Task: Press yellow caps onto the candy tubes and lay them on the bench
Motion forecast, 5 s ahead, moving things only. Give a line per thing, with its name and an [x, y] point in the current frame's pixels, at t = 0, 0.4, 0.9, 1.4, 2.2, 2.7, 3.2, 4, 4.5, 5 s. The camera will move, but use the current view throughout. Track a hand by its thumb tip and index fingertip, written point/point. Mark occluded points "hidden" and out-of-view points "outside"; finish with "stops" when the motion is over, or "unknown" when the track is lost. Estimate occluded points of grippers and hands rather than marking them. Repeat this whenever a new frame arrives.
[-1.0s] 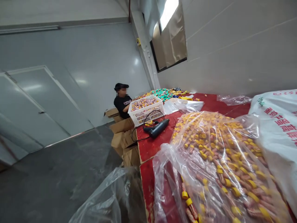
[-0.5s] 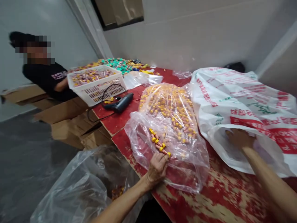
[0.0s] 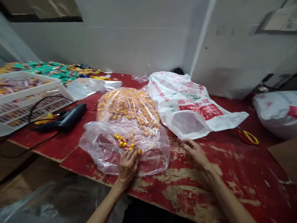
yellow cap with candy stick: hidden hidden [163, 186] [166, 189] [168, 191] [166, 191] [168, 193] [206, 161] hidden hidden
clear plastic tube: [182, 142] [198, 168] [187, 183] [175, 190] [176, 191] [175, 192] [176, 191] [213, 166] hidden hidden
yellow cap with candy stick: hidden hidden hidden hidden hidden hidden hidden hidden [151, 150] [156, 177]
left hand: [136, 156]/[140, 149] [141, 152]/[144, 153] [159, 177]/[157, 171] [166, 183]/[167, 178] [167, 186]/[167, 181] [167, 185]/[167, 181] [168, 187]/[169, 183] [149, 160]/[153, 160] [151, 151]/[151, 151] [155, 181]/[152, 174]
right hand: [183, 145]/[181, 142] [194, 164]/[192, 160] [186, 175]/[188, 169] [174, 188]/[172, 181] [179, 185]/[180, 191] [178, 187]/[179, 189] [182, 185]/[180, 188] [213, 164]/[214, 162] [200, 140]/[198, 140] [187, 124]/[190, 120]

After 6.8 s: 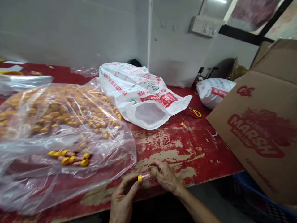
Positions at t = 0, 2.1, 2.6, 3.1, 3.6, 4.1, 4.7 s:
yellow cap with candy stick: [142, 178] hidden hidden [147, 168] [146, 172] [139, 179] [136, 182]
clear plastic tube: [149, 175] hidden hidden hidden [153, 170] [149, 174] [145, 175]
right hand: [150, 171]/[148, 170] [196, 121]/[192, 117] [189, 121]/[186, 119] [190, 121]/[186, 118] [157, 173]/[152, 167] [152, 175]/[151, 172] [151, 172]/[151, 175]

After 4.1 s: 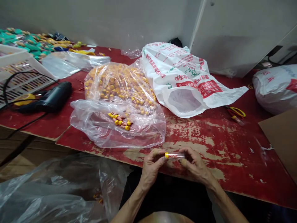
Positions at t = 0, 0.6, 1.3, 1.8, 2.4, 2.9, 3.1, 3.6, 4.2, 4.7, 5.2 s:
yellow cap with candy stick: [168, 155] [166, 157] [206, 128] stops
clear plastic tube: [177, 155] [174, 155] [198, 140] [211, 132] stops
yellow cap with candy stick: hidden hidden hidden [132, 138] [159, 145] [162, 147] [164, 151] [165, 156] [164, 154] stops
clear plastic tube: hidden hidden hidden hidden [175, 137] [180, 146] [175, 152] [171, 155] stops
left hand: [166, 158]/[165, 154] [166, 158]/[166, 156] [127, 127]/[127, 127] [133, 140]/[130, 137] [156, 148]/[154, 143] [160, 150]/[158, 145] [163, 153]/[161, 148] [163, 157]/[163, 154] [161, 156]/[162, 150] stops
right hand: [179, 158]/[177, 155] [179, 154]/[177, 157] [207, 131]/[206, 128] [175, 106]/[177, 105] [177, 138]/[178, 131] [181, 153]/[177, 139] [178, 158]/[172, 150] [170, 154]/[167, 154] [173, 154]/[171, 153] [175, 156]/[172, 151] [174, 158]/[170, 152]

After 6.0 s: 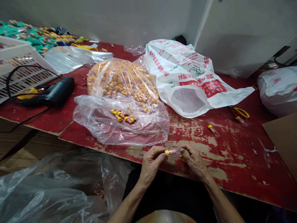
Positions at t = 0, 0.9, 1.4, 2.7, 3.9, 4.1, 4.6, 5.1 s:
yellow cap with candy stick: [168, 152] [168, 152] [198, 131] [205, 127] stops
clear plastic tube: [176, 152] [177, 154] [203, 136] [209, 133] stops
yellow cap with candy stick: hidden hidden hidden [159, 139] [167, 152] [167, 152] [169, 152] [169, 152]
left hand: [166, 154]/[167, 152] [166, 152]/[166, 151] [125, 127]/[130, 122] [158, 142]/[157, 137] [167, 154]/[166, 149] stops
right hand: [180, 150]/[180, 153] [178, 154]/[175, 154] [208, 137]/[207, 137] [184, 130]/[183, 124] [178, 148]/[176, 150] [178, 150]/[176, 148] [181, 148]/[180, 153] [180, 150]/[178, 153]

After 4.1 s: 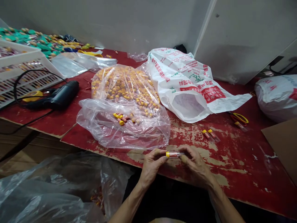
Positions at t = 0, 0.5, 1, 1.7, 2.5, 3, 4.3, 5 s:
yellow cap with candy stick: [169, 155] [170, 155] [172, 156] [193, 135] [200, 131] stops
clear plastic tube: [176, 155] [179, 154] [178, 156] [203, 141] [200, 132] stops
yellow cap with candy stick: hidden hidden hidden hidden [134, 130] [166, 138] [171, 151] [181, 142]
clear plastic tube: hidden hidden hidden hidden hidden [180, 136] [178, 151] [187, 147]
left hand: [168, 157]/[167, 153] [169, 157]/[169, 153] [169, 157]/[169, 154] [123, 120]/[120, 121] [133, 135]/[131, 133] [163, 145]/[162, 141] [168, 155]/[168, 151] [155, 146]/[157, 142]
right hand: [179, 154]/[177, 152] [182, 152]/[181, 157] [181, 154]/[179, 157] [201, 142]/[203, 141] [185, 103]/[186, 102] [185, 144]/[179, 142] [181, 153]/[179, 154] [191, 147]/[190, 150]

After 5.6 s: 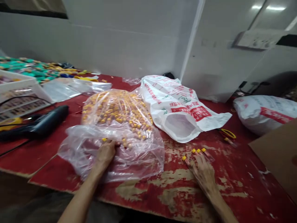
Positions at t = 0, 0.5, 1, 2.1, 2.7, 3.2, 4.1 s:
yellow cap with candy stick: [185, 159] [190, 155] stops
clear plastic tube: [190, 165] [195, 162] stops
yellow cap with candy stick: hidden [125, 160] [151, 169] [163, 181] [168, 187] stops
clear plastic tube: hidden hidden [172, 158] [186, 175] [177, 185] stops
left hand: [116, 144]/[119, 146] [125, 161]/[122, 156] [150, 173]/[147, 167] [163, 186]/[160, 178] [167, 191]/[165, 185] stops
right hand: [193, 160]/[192, 157] [185, 125]/[186, 124] [178, 159]/[173, 155] [184, 182]/[182, 166] [178, 189]/[175, 182] [177, 187]/[175, 182] [180, 183]/[180, 188]

